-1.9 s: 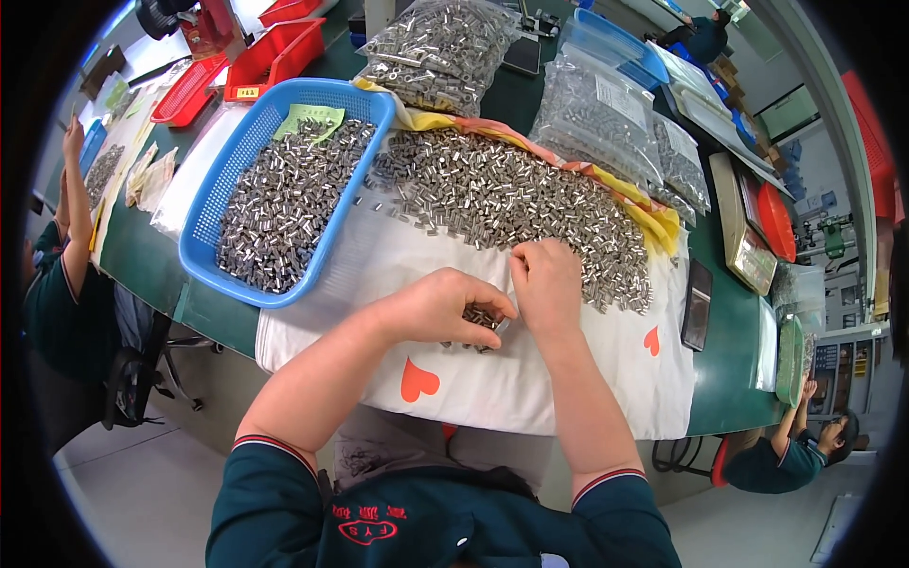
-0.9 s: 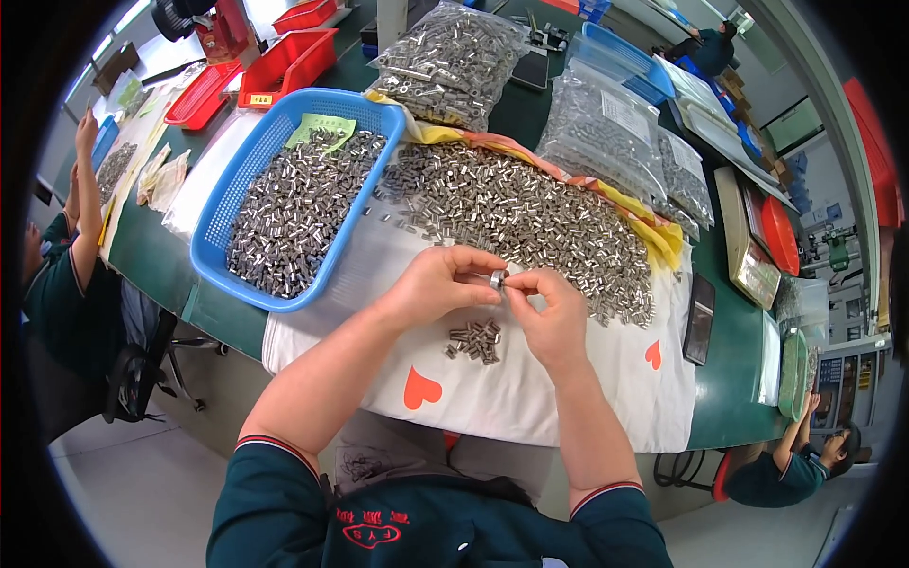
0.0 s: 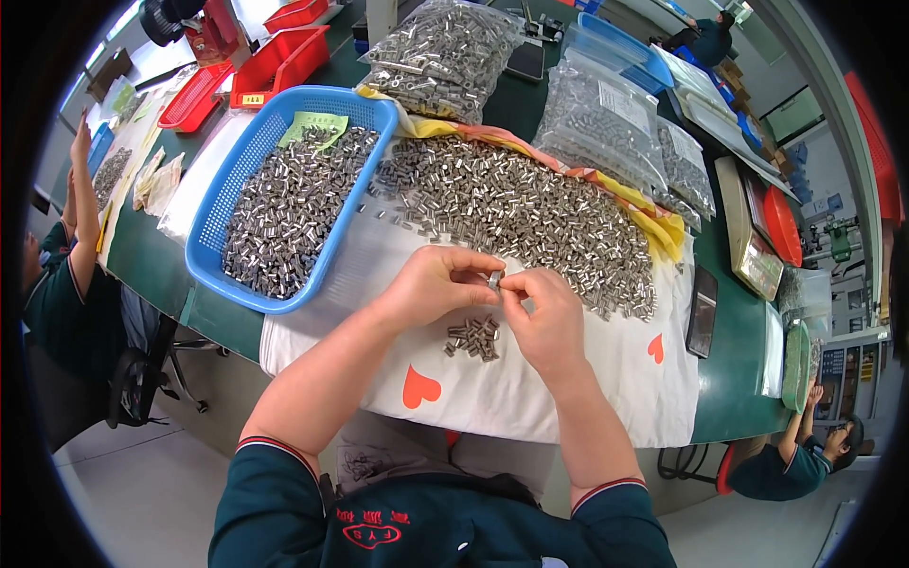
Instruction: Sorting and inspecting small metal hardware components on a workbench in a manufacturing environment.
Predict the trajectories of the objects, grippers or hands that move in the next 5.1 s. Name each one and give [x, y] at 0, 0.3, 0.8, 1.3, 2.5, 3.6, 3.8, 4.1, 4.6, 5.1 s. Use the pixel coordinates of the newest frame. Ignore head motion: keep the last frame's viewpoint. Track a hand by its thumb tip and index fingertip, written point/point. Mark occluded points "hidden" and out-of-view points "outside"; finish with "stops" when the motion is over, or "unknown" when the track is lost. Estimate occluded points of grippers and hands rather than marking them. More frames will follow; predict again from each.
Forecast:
silver ring gauge: [494, 281] [494, 288] [504, 301] [505, 311] [503, 314] [496, 284] [497, 283] [503, 307] [500, 293] [499, 281]
left hand: [491, 297]/[497, 267] [492, 302]/[501, 272] [499, 317]/[508, 286] [501, 327]/[516, 296] [498, 332]/[509, 302] [494, 302]/[501, 273] [494, 303]/[502, 273] [498, 326]/[510, 295] [496, 312]/[507, 282] [495, 300]/[503, 270]
right hand: [510, 290]/[510, 286] [508, 295]/[512, 288] [549, 273]/[547, 269] [531, 278]/[533, 277] [539, 290]/[540, 280] [512, 296]/[514, 290] [516, 296]/[515, 287] [537, 284]/[537, 275] [525, 282]/[527, 276] [513, 294]/[516, 286]

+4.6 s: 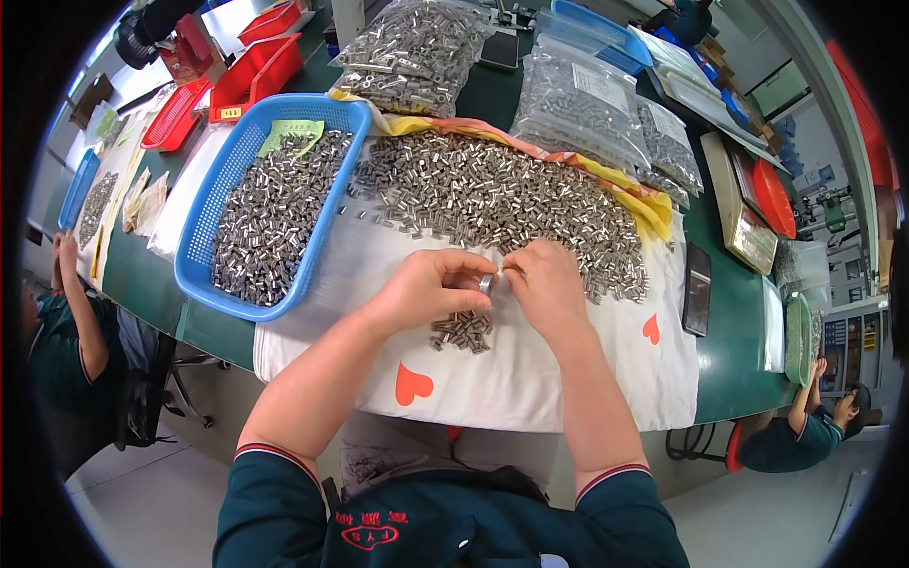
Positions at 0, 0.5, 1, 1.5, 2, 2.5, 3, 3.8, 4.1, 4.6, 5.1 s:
silver ring gauge: [486, 284] [483, 272] [483, 289] [494, 306] [476, 265] [478, 269] [482, 286] [484, 280] [480, 262] [468, 270] [489, 309]
left hand: [482, 303]/[492, 272] [481, 291]/[487, 261] [485, 307]/[493, 276] [488, 329]/[500, 296] [476, 284]/[483, 254] [478, 286]/[482, 256] [482, 303]/[490, 274] [482, 299]/[492, 268] [479, 279]/[482, 249] [468, 289]/[471, 259] [486, 328]/[499, 297]
right hand: [512, 271]/[513, 265] [498, 284]/[501, 276] [505, 286]/[505, 276] [503, 257]/[505, 255] [500, 272]/[503, 263] [496, 280]/[495, 271] [498, 290]/[502, 283] [510, 268]/[509, 261] [497, 275]/[495, 265] [492, 278]/[494, 273] [513, 258]/[514, 251]

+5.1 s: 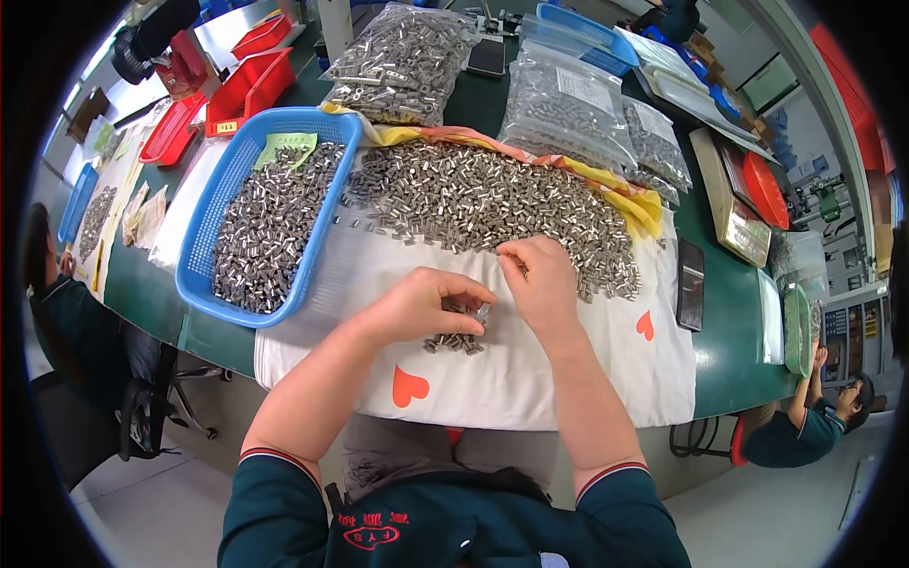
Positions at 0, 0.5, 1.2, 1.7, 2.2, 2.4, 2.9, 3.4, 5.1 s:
silver ring gauge: [481, 311] [483, 306] [472, 270] [472, 271] [471, 276] [469, 277] [490, 326] [473, 273] [472, 281]
left hand: [479, 330]/[491, 299] [477, 329]/[488, 297] [469, 288]/[474, 257] [470, 287]/[475, 255] [468, 292]/[474, 264] [468, 295]/[473, 266] [483, 342]/[495, 311] [472, 294]/[480, 263] [471, 301]/[478, 272]
right hand: [504, 261]/[505, 254] [499, 265]/[496, 259] [486, 282]/[486, 275] [487, 281]/[489, 274] [485, 283]/[485, 276] [487, 286]/[488, 279] [491, 253]/[486, 246] [496, 267]/[494, 260] [507, 270]/[506, 266]

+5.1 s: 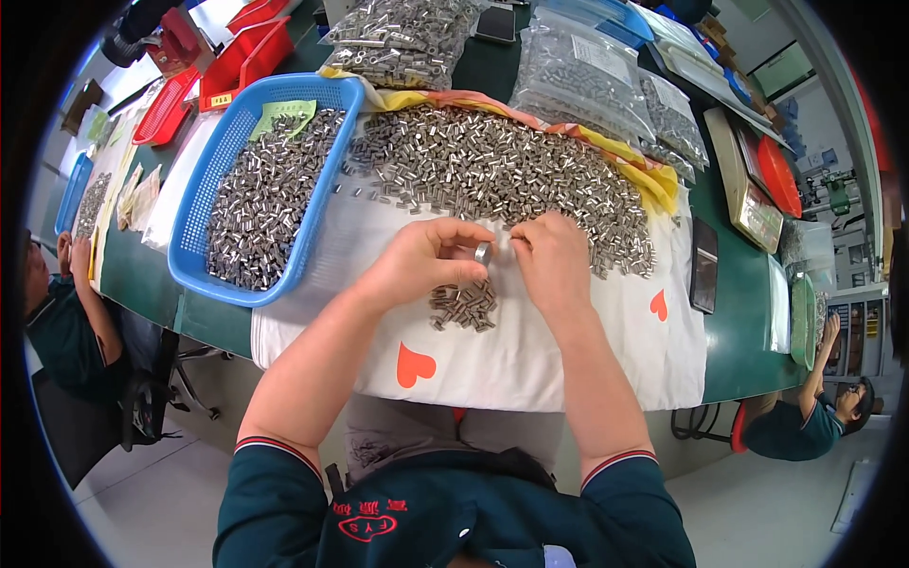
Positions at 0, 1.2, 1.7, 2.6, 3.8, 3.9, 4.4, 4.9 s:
silver ring gauge: [483, 253] [486, 268] [503, 304] [483, 230] [494, 273] [502, 294] [497, 269] [491, 245]
left hand: [482, 274]/[490, 243] [484, 285]/[495, 251] [491, 322]/[508, 292] [475, 248]/[484, 213] [488, 293]/[502, 263] [488, 312]/[506, 282] [488, 291]/[504, 260] [488, 263]/[496, 232]
right hand: [519, 242]/[518, 238] [507, 270]/[507, 261] [514, 230]/[513, 225] [507, 243]/[506, 234] [530, 247]/[530, 238] [535, 236]/[536, 229] [514, 241]/[514, 233] [507, 255]/[507, 245]

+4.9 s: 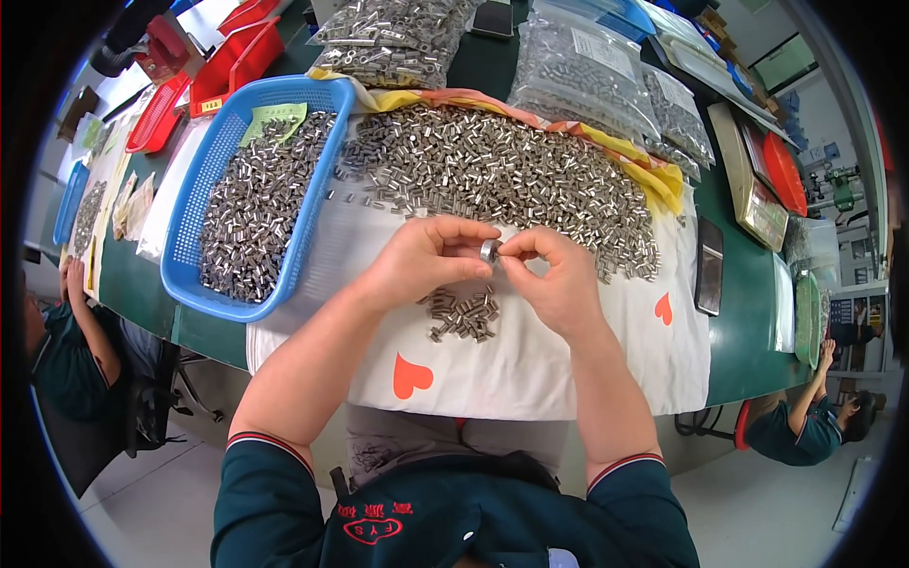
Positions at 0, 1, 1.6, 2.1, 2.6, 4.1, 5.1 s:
silver ring gauge: [489, 251] [500, 283] [491, 253] [491, 269] [503, 306] [501, 296] [489, 247]
left hand: [486, 270]/[493, 237] [490, 305]/[504, 274] [486, 271]/[495, 238] [491, 288]/[500, 255] [491, 325]/[507, 294] [492, 317]/[507, 283] [486, 266]/[491, 236]
right hand: [506, 261]/[506, 251] [528, 246]/[529, 245] [507, 264]/[508, 255] [516, 268]/[518, 255] [532, 249]/[532, 245] [532, 238]/[531, 232] [507, 258]/[505, 249]

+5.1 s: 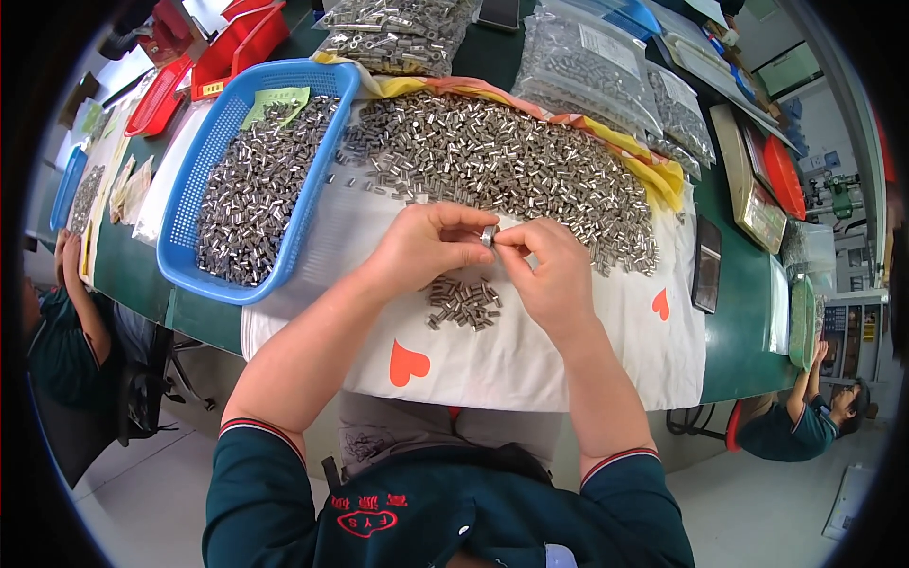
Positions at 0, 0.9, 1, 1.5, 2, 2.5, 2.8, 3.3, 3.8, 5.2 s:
silver ring gauge: [489, 236] [493, 283] [492, 275] [482, 240] [488, 241] [490, 249] [500, 290] [491, 251] stops
left hand: [485, 255]/[491, 225] [487, 307]/[502, 274] [487, 298]/[501, 267] [482, 257]/[490, 226] [480, 261]/[491, 226] [485, 267]/[495, 236] [491, 308]/[505, 274] [484, 273]/[499, 241] [486, 257]/[495, 225] [489, 261]/[499, 231]
right hand: [507, 247]/[505, 238] [542, 243]/[547, 247] [536, 246]/[540, 251] [503, 255]/[502, 247] [505, 254]/[505, 245] [508, 257]/[509, 252] [546, 239]/[548, 233] [535, 235]/[538, 233] [509, 251]/[506, 241] [529, 232]/[529, 227]

